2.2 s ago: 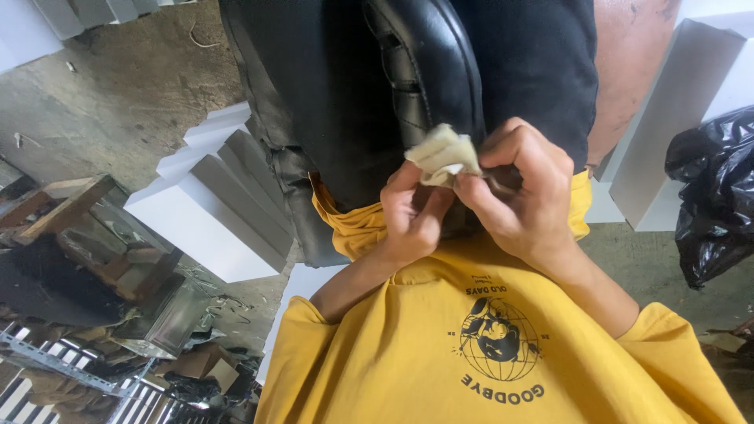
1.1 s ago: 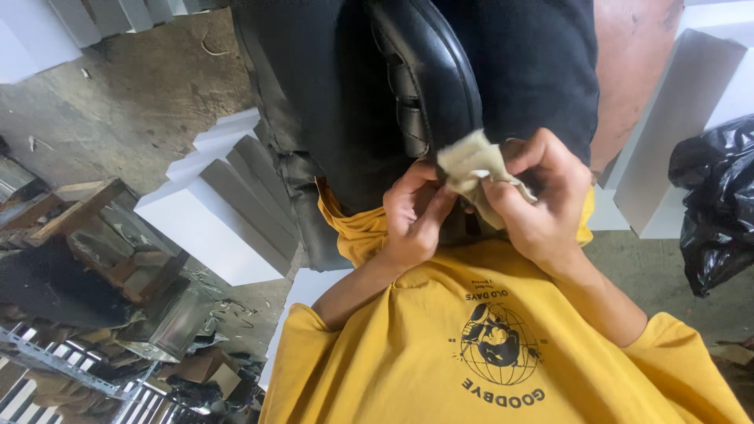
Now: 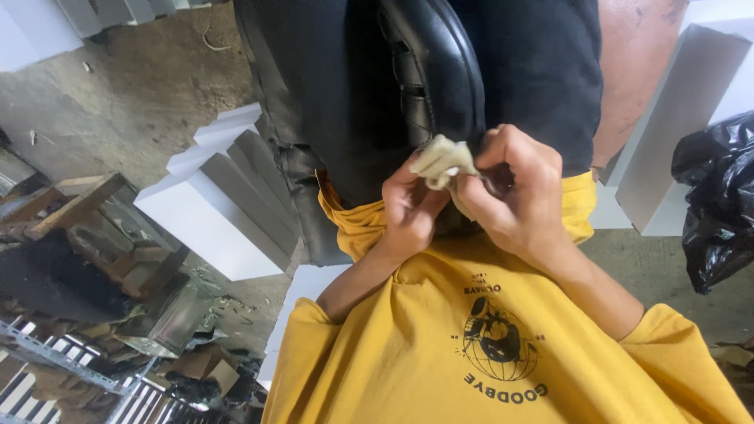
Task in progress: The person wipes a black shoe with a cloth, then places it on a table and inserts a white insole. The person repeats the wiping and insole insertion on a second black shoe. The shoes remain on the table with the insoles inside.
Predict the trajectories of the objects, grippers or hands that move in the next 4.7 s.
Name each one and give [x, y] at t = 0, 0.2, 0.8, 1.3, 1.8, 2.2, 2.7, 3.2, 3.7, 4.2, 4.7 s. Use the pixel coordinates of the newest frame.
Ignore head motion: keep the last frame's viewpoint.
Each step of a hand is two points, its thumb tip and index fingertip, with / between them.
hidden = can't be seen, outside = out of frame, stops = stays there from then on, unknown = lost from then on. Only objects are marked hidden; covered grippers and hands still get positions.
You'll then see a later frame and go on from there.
black leather shoe: [448, 104] [446, 102] [444, 114] [452, 95] [446, 96] [454, 111] [458, 96] [466, 108] [467, 98] [484, 129] [483, 115]
beige wiping cloth: [447, 164] [476, 161] [681, 101] [674, 65] [457, 10] outside [467, 5] [479, 10] outside outside outside
left hand: [454, 177]/[454, 164] [453, 187]/[451, 170] [437, 190]/[440, 175] [470, 181]/[464, 117] [485, 108]/[473, 52] [481, 140]/[484, 93] [461, 130]/[474, 75] [470, 132]/[477, 92] [453, 111]/[438, 150] [471, 159]/[478, 149] [469, 115]/[486, 128]
right hand: [463, 167]/[480, 172] [483, 167]/[499, 166] [707, 68]/[689, 55] [686, 43]/outside [473, 13]/[511, 18] outside [490, 14]/[501, 30] [484, 15]/[509, 14] outside/[499, 13] [461, 3]/[496, 22] outside/[486, 17]

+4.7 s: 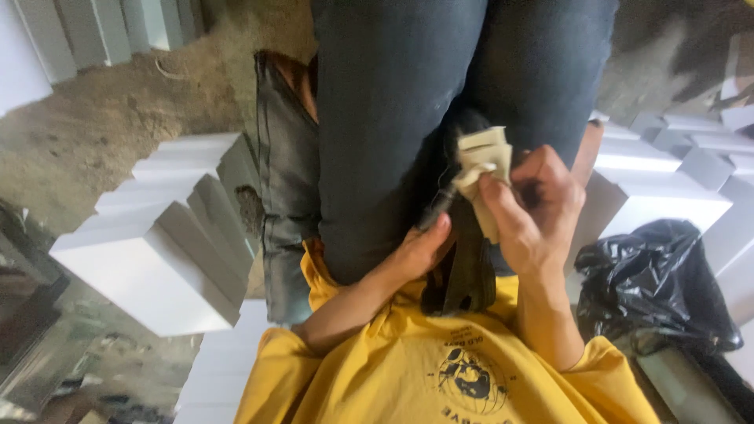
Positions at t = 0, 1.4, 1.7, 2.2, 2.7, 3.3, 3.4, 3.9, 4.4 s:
black leather shoe: [459, 214] [462, 223] [460, 212] [461, 205] [457, 203] [467, 199] [471, 201] [456, 220] [446, 185]
beige wiping cloth: [483, 165] [475, 178] [498, 168] [509, 162] [490, 164] [513, 169] [527, 168] [458, 198] [459, 234]
left hand: [453, 218]/[457, 220] [429, 207]/[484, 208] [476, 246]/[479, 205] [479, 233]/[484, 206] [483, 224]/[485, 190] [482, 240]/[485, 205] [478, 240]/[483, 217] [468, 246]/[477, 217] [433, 245]/[448, 188]
right hand: [490, 176]/[505, 193] [483, 187]/[503, 192] [494, 180]/[512, 199] [495, 172]/[515, 189] [497, 173]/[510, 192] [507, 183]/[518, 200] [530, 159]/[539, 183] [476, 199]/[495, 193] [462, 242]/[486, 232]

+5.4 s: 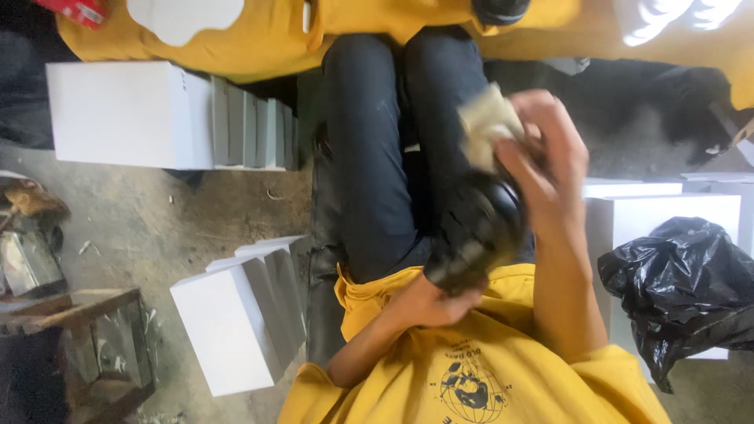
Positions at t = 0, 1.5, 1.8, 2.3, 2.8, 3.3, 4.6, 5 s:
black leather shoe: [477, 230] [427, 38] [429, 7] outside stops
beige wiping cloth: [489, 127] [503, 140] [509, 128] [516, 119] outside outside outside outside
left hand: [493, 302]/[502, 264] outside outside outside [367, 147]/[367, 127] [385, 137]/[378, 120] [387, 133]/[379, 121] [415, 138]/[412, 125]
right hand: [494, 140]/[501, 118] [513, 141]/[512, 144] [513, 131]/[522, 118] [515, 131]/[530, 107] [562, 21]/outside [544, 28]/outside outside outside

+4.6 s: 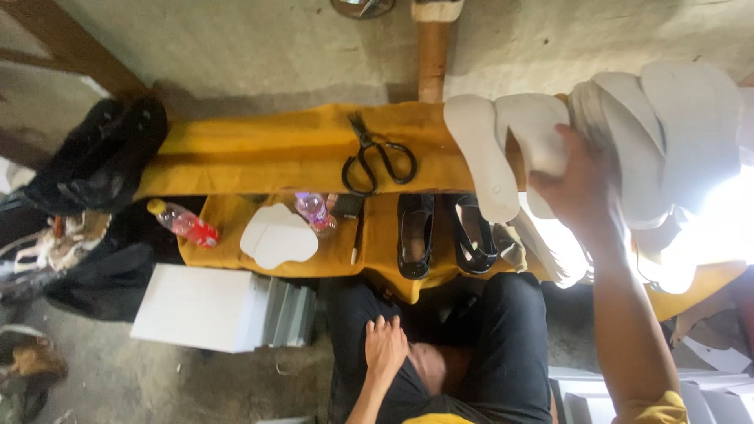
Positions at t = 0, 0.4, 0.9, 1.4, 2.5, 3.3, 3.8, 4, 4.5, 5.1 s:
black leather shoe: [415, 233] [415, 233] [415, 233] [415, 233] [415, 233] [421, 245] [423, 248] [422, 261] [419, 277] [405, 278]
white insole: [538, 144] [587, 247] [446, 324] [443, 309] [431, 332] [475, 313] [457, 320] [445, 327] [427, 324] [423, 325]
left hand: [402, 329]/[396, 319] [426, 339]/[423, 326] [457, 323]/[462, 310] [406, 285]/[461, 282] [410, 284]/[419, 287] [412, 288]/[436, 280] [432, 277]/[417, 260] [398, 273]/[417, 270] [392, 299]/[412, 289] [399, 331]/[396, 307]
right hand: [535, 175]/[559, 125] [565, 297]/[636, 264] [441, 382]/[454, 322] [451, 364]/[477, 309] [445, 359]/[448, 351] [466, 324]/[468, 320] [460, 331]/[461, 329] [456, 339]/[461, 337] [439, 339]/[447, 326] [431, 337]/[453, 307]

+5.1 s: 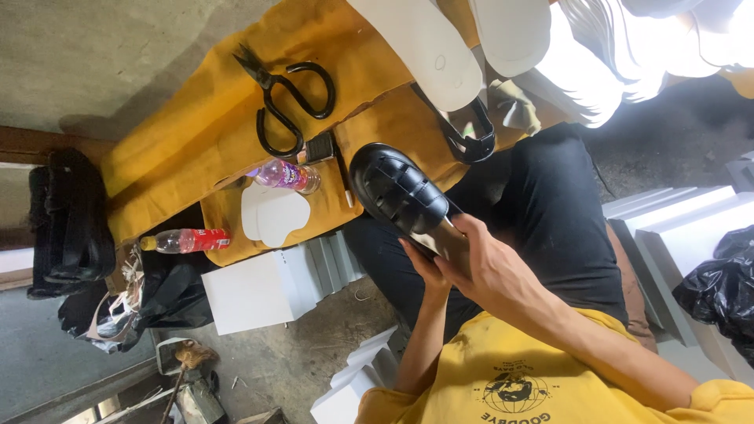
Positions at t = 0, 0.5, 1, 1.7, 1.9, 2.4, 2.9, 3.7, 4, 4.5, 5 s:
black leather shoe: [406, 203] [413, 200] [414, 195] [409, 192] [396, 185] [415, 198] [419, 199] [406, 203] [407, 199] [408, 205] [400, 199]
left hand: [429, 251]/[415, 231] [430, 248]/[427, 222] [454, 234]/[448, 212] [428, 226]/[424, 198] [401, 227]/[408, 195] [396, 229]/[418, 201] [398, 229]/[420, 204] [441, 238]/[428, 219] [445, 237]/[426, 224] [445, 255]/[437, 235] [411, 242]/[426, 212]
right hand: [442, 266]/[455, 225] [444, 254]/[437, 235] [439, 245]/[436, 231] [426, 237]/[425, 211] [419, 247]/[408, 223] [467, 306]/[448, 254] [460, 299]/[450, 246] [429, 237]/[436, 221] [431, 238]/[435, 235] [430, 246]/[435, 233] [424, 225]/[424, 218]

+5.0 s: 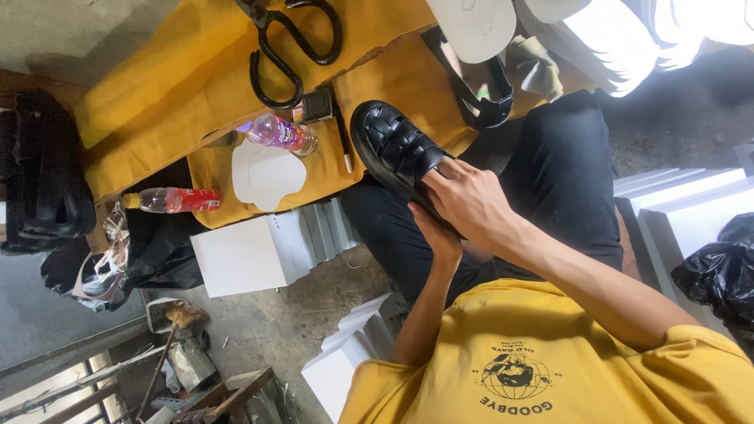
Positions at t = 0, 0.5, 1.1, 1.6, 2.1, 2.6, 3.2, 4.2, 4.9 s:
black leather shoe: [406, 163] [413, 161] [414, 160] [416, 165] [416, 158] [407, 166] [418, 163] [438, 156] [423, 152]
left hand: [414, 210]/[431, 179] [416, 203]/[436, 175] [413, 200]/[436, 179] [421, 203]/[437, 177] [393, 199]/[431, 175] [389, 194]/[423, 170] [394, 200]/[417, 176] [415, 190]/[445, 179] [404, 177]/[434, 167]
right hand: [431, 192]/[431, 184] [437, 192]/[428, 181] [435, 191]/[431, 194] [430, 199]/[424, 197] [460, 227]/[443, 215] [462, 250]/[441, 221] [459, 234]/[463, 241] [432, 216]/[418, 198] [413, 177]/[412, 176]

